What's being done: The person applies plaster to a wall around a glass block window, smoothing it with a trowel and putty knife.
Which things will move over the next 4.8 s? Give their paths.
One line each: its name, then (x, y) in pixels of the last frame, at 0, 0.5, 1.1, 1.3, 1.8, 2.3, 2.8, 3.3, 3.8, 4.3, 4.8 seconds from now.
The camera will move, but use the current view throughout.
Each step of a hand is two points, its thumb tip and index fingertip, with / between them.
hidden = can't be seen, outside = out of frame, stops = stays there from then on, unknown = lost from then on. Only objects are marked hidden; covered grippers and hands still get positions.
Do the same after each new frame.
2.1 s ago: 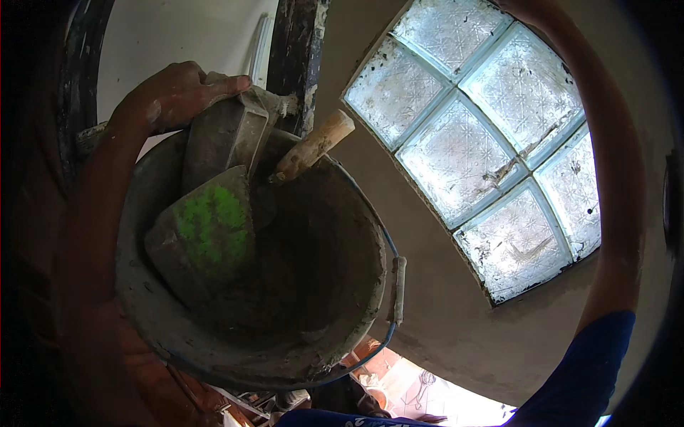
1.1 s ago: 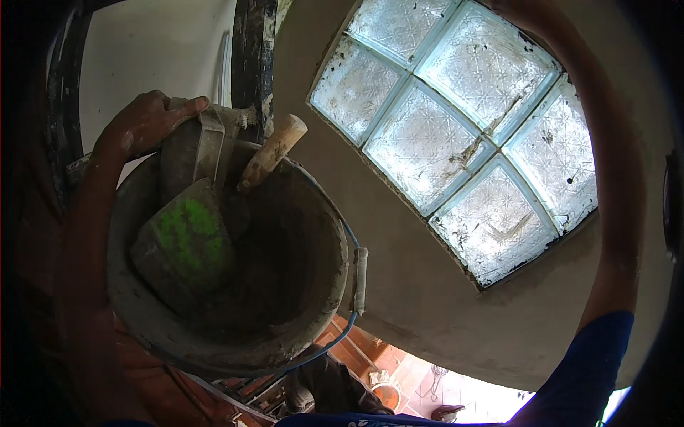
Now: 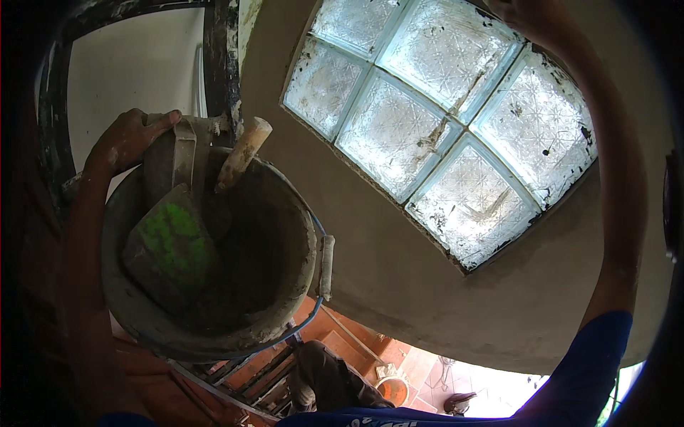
metal putty knife with dark handle: hidden (525, 16) (546, 35) (551, 42) (574, 58) (594, 79) (615, 107) (634, 136) (642, 150) (646, 156) (637, 213)
left hand: (178, 114)/(140, 139) (177, 111)/(143, 134) (170, 113)/(134, 135) (173, 111)/(137, 135) (168, 111)/(134, 132) (170, 118)/(138, 131) (166, 122)/(137, 126) (169, 113)/(141, 126) (167, 114)/(141, 127) (167, 110)/(141, 127) (171, 107)/(148, 119)
right hand: (495, 2)/outside (524, 18)/(527, 1) (559, 50)/(558, 20) (564, 58)/(569, 30) (580, 71)/(586, 49) (604, 98)/(602, 71) (622, 123)/(628, 109) (647, 157)/(657, 138) (649, 182)/(652, 153) (654, 185)/(654, 161) (637, 236)/(640, 212)

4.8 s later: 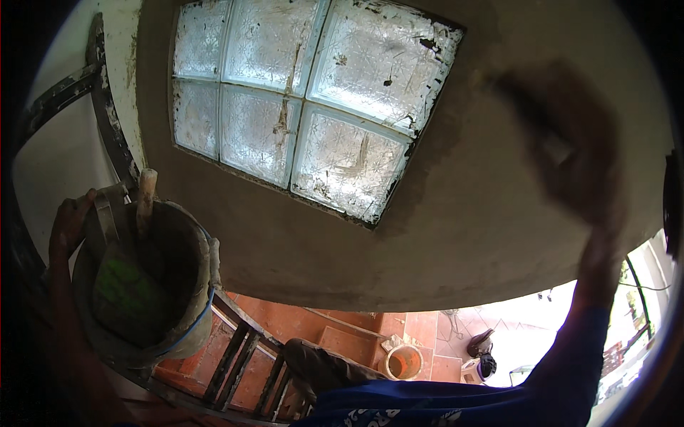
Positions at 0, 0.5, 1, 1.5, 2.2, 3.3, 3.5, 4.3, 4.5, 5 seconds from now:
metal putty knife with dark handle: (509, 90) (304, 289) (240, 324) (379, 129) (410, 78) (289, 327) (308, 285) (325, 65) (325, 59) (328, 58)
left hand: (91, 192)/(82, 208) (84, 198)/(90, 192) (90, 203)/(78, 216) (95, 206)/(83, 217) (94, 198)/(85, 221) (91, 202)/(76, 220) (97, 194)/(90, 217) (90, 197)/(77, 223) (96, 201)/(81, 225) (96, 199)/(82, 225)
right hand: (528, 116)/(507, 86) (313, 315)/(315, 299) (250, 337)/(243, 322) (371, 149)/(384, 130) (407, 100)/(419, 82) (296, 345)/(290, 328) (317, 313)/(315, 287) (319, 75)/(327, 61) (319, 67)/(322, 52) (319, 71)/(327, 56)

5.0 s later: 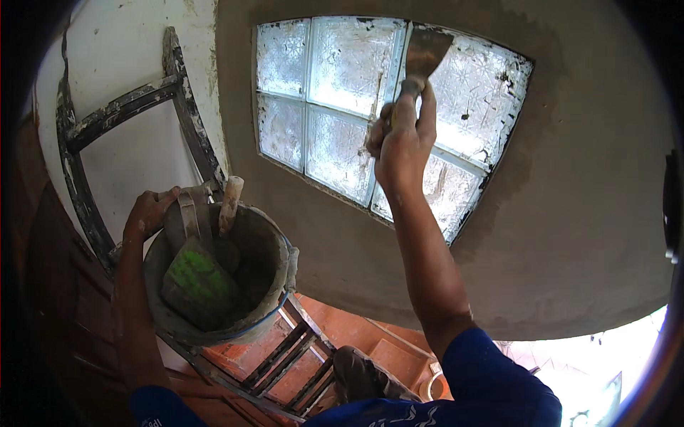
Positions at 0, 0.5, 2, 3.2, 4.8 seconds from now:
metal putty knife with dark handle: (413, 84) (404, 81) (321, 264) (368, 290) (281, 238)
left hand: (177, 190)/(158, 211) (178, 189)/(158, 207) (180, 189)/(164, 216) (182, 211)/(170, 219) (183, 205)/(170, 215)
right hand: (405, 98)/(411, 81) (397, 93)/(405, 76) (312, 270)/(311, 255) (377, 308)/(371, 295) (292, 258)/(293, 244)

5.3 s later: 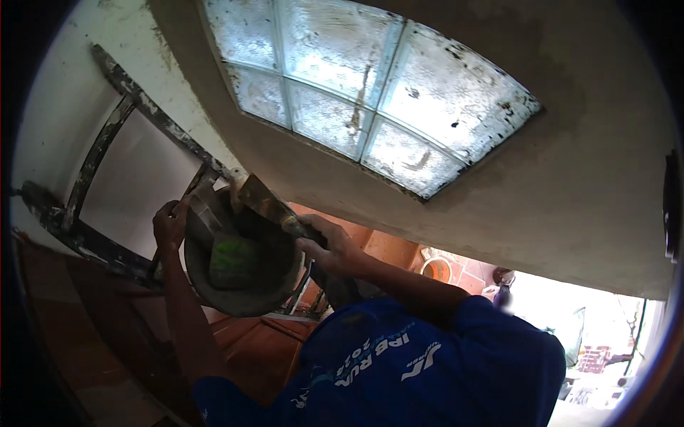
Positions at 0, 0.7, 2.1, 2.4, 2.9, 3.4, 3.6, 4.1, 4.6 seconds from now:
metal putty knife with dark handle: (287, 221) (278, 232) (217, 247) (203, 245) (234, 198) (260, 218) (269, 237) (263, 246) (272, 225)
green plastic mortar board: (234, 263) (234, 263) (230, 261) (226, 262) (224, 264) (225, 288) (226, 285) (219, 286) (213, 286)
left hand: (186, 199)/(178, 203) (220, 267)/(209, 259) (222, 273)/(216, 265) (217, 278)/(208, 267) (208, 292)/(195, 275) (214, 313)/(192, 299) (214, 309)/(191, 297) (211, 314)/(190, 301) (197, 312)/(184, 303)
right hand: (300, 242)/(297, 221) (292, 254)/(287, 229) (245, 242)/(223, 223) (242, 239)/(208, 223) (266, 218)/(238, 190) (270, 229)/(271, 227) (279, 242)/(278, 241) (269, 240)/(271, 239) (293, 221)/(289, 215)

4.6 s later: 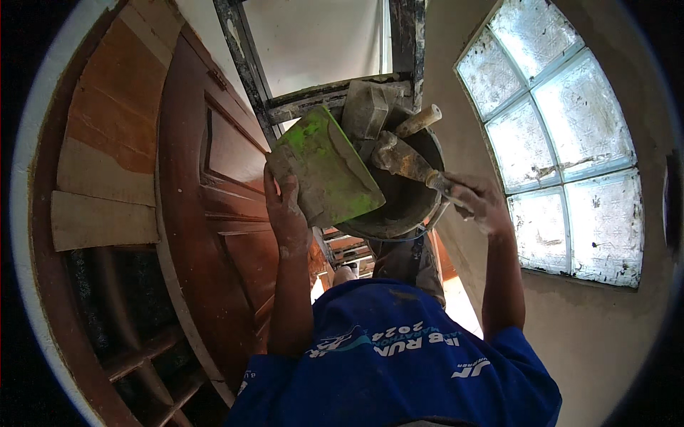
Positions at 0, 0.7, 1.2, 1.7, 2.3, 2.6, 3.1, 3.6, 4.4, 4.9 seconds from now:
metal putty knife with dark handle: (427, 175) (419, 180) (402, 169) (412, 184) (391, 189) (389, 175) (413, 162) (404, 192) (408, 169) (388, 187)
green plastic mortar board: (325, 169) (335, 169) (342, 160) (317, 165) (321, 166) (322, 165) (304, 161) (323, 165) stops
left hand: (290, 175)/(277, 157) (299, 171)/(287, 152) (323, 183)/(282, 152) (288, 182)/(267, 167) (291, 182)/(271, 166) (291, 181)/(272, 164) (272, 180)/(252, 167) (287, 179)/(273, 166) (288, 179)/(286, 161) (290, 178)/(282, 158)
right hand: (452, 190)/(443, 181) (433, 212)/(434, 187) (418, 205)/(415, 179) (415, 188)/(417, 182) (393, 193)/(394, 183) (391, 178)/(388, 178) (435, 169)/(425, 167) (418, 224)/(423, 199) (425, 194)/(424, 171) (395, 195)/(394, 191)

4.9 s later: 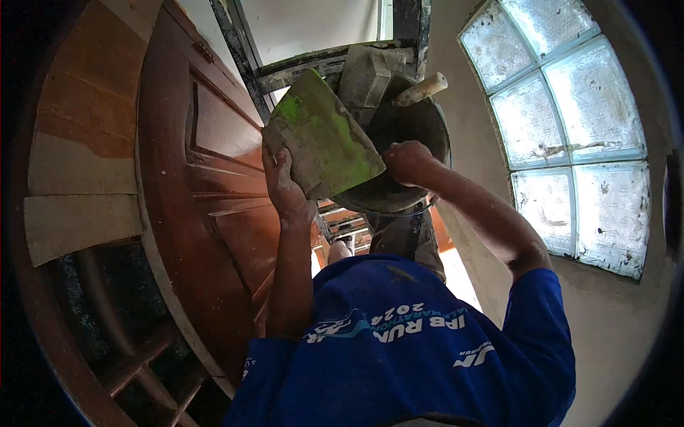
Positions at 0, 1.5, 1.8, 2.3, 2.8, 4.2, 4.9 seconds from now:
metal putty knife with dark handle: (387, 158) (428, 166) (411, 159) (411, 147) (406, 169) (428, 165) (434, 163)
green plastic mortar board: (322, 138) (323, 142) (342, 147) (347, 152) (337, 139) (333, 163) (339, 165)
left hand: (283, 150)/(275, 129) (284, 153)/(269, 134) (303, 156)/(286, 136) (309, 157)/(298, 131) (291, 151)/(279, 127) (304, 156)/(289, 128) (311, 158)/(298, 124)
right hand: (395, 167)/(393, 163) (452, 188)/(444, 175) (422, 196)/(430, 167) (421, 186)/(425, 160) (408, 182)/(412, 162) (448, 193)/(454, 175) (468, 165)/(458, 163)

